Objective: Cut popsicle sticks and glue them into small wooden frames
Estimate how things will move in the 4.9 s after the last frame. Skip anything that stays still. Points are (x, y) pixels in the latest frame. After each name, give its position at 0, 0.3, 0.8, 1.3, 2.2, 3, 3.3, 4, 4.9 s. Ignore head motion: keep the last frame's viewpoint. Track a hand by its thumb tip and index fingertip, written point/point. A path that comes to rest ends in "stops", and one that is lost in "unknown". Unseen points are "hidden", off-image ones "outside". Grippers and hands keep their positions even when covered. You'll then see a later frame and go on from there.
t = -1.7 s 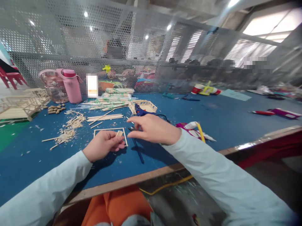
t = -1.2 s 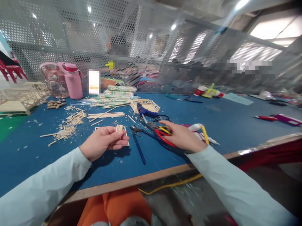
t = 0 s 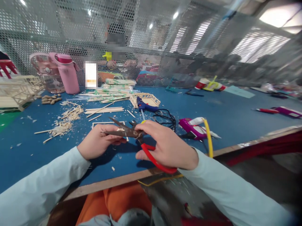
scissors with red and yellow handles: (140, 136) (141, 133) (148, 130) (147, 130) (130, 120) (143, 128) (140, 131) (141, 131) (137, 131)
left hand: (127, 136)/(128, 135) (128, 133)/(128, 134) (126, 131)/(127, 132) (128, 134)/(129, 134) (127, 136)/(129, 138) (126, 130)/(127, 131) (127, 131)/(127, 132) (126, 135)/(126, 132) (126, 134)/(128, 134)
right hand: (135, 155)/(135, 132) (135, 146)/(135, 129) (148, 136)/(138, 125) (148, 134)/(139, 126) (120, 132)/(122, 113) (138, 134)/(134, 124) (144, 131)/(132, 125) (145, 133)/(133, 126) (141, 134)/(129, 124)

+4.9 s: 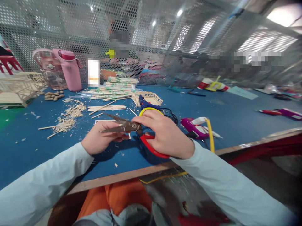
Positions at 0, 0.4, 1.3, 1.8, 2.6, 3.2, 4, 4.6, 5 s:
scissors with red and yellow handles: (140, 129) (140, 130) (124, 110) (134, 103) (131, 106) (129, 105) (140, 115) stops
bundle of short wooden sticks: hidden hidden (110, 112) (117, 107) (114, 110) (113, 107) (117, 107) (113, 118) (112, 118)
left hand: (129, 131)/(130, 131) (130, 134)/(131, 133) (113, 109)/(117, 106) (111, 99)/(118, 100) (105, 96)/(112, 105) (109, 104)/(101, 119) (110, 106)/(106, 123) (104, 101)/(109, 123) (104, 101)/(108, 123)
right hand: (143, 132)/(132, 122) (144, 132)/(131, 125) (109, 120)/(117, 107) (118, 110)/(126, 100) (116, 113)/(122, 104) (119, 110)/(123, 107) (126, 104)/(125, 118) (120, 112)/(114, 125) (120, 114)/(116, 126)

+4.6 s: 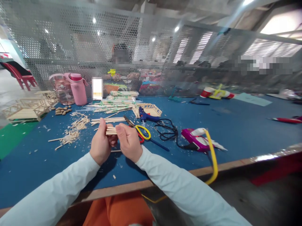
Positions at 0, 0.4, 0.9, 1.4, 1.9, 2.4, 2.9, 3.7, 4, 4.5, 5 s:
bundle of short wooden sticks: (111, 131) (111, 131) (110, 132) (112, 131) (115, 132) (116, 131) (116, 129) (117, 129) (114, 138) (115, 128) (114, 129)
left hand: (104, 116)/(109, 135) (104, 115)/(107, 135) (107, 115)/(110, 136) (107, 120)/(110, 137) (110, 125)/(111, 137) (107, 123)/(109, 136) (109, 119)/(114, 134) (120, 137)/(121, 119) (121, 145)/(123, 126) (121, 132)/(116, 118) (121, 133)/(120, 120)
right hand: (117, 126)/(113, 137) (117, 127)/(115, 138) (114, 129)/(115, 140) (116, 126)/(117, 138) (118, 126)/(119, 138) (114, 132)/(114, 137) (121, 123)/(117, 135) (116, 130)/(122, 139) (113, 137)/(120, 146) (112, 144)/(110, 123) (112, 142)/(109, 122)

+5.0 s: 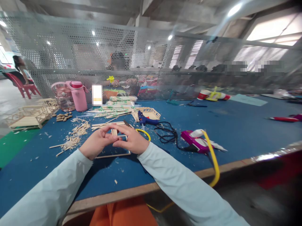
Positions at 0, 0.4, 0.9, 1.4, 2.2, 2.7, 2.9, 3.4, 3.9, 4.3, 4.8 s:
left hand: (121, 136)/(120, 125) (119, 135)/(115, 122) (119, 136)/(119, 124) (117, 132)/(110, 120) (118, 131)/(109, 118) (119, 132)/(109, 116) (119, 133)/(109, 115) (117, 131)/(108, 115) (116, 129)/(116, 125) (117, 129)/(117, 125) (112, 125)/(110, 122)
right hand: (112, 146)/(109, 126) (113, 143)/(113, 128) (113, 144)/(109, 129) (112, 143)/(110, 129) (113, 141)/(109, 128) (112, 142)/(110, 129) (112, 143)/(111, 129) (113, 144)/(111, 124) (111, 144)/(113, 119) (111, 146)/(116, 114) (127, 121)/(124, 119)

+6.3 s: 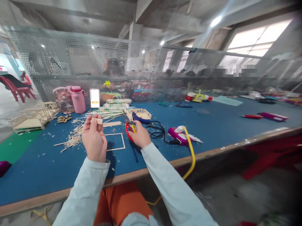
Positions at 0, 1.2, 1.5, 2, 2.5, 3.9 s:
scissors with red and yellow handles: (130, 126) (135, 130) (135, 137) (135, 144) stops
bundle of short wooden sticks: (98, 121) (106, 131) (108, 131) (112, 133) (114, 139) (112, 133)
left hand: (96, 117)/(93, 116) (104, 128)/(101, 126) (105, 128)/(103, 126) (113, 131)/(110, 128) (111, 130)/(109, 118) (118, 136)/(119, 135)
right hand: (129, 132)/(131, 124) (130, 137)/(133, 130) (136, 139)/(137, 138) (116, 133)/(115, 143) (114, 136)/(118, 140) (121, 133)/(106, 132)

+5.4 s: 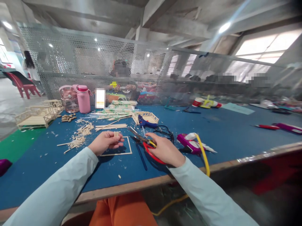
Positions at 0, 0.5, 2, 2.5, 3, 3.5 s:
scissors with red and yellow handles: (144, 142) (140, 146) stops
bundle of short wooden sticks: (117, 135) (121, 140) (123, 144) (123, 145) (122, 141) (124, 144)
left hand: (123, 137)/(123, 137) (128, 146)/(128, 144) (130, 152)/(130, 152) (130, 149)/(129, 154) (129, 146)/(130, 145) (130, 150)/(129, 154)
right hand: (149, 147)/(144, 136) (135, 153)/(133, 146) (133, 168)/(131, 141) (133, 166)/(132, 142) (132, 159)/(131, 142) (133, 167)/(131, 140)

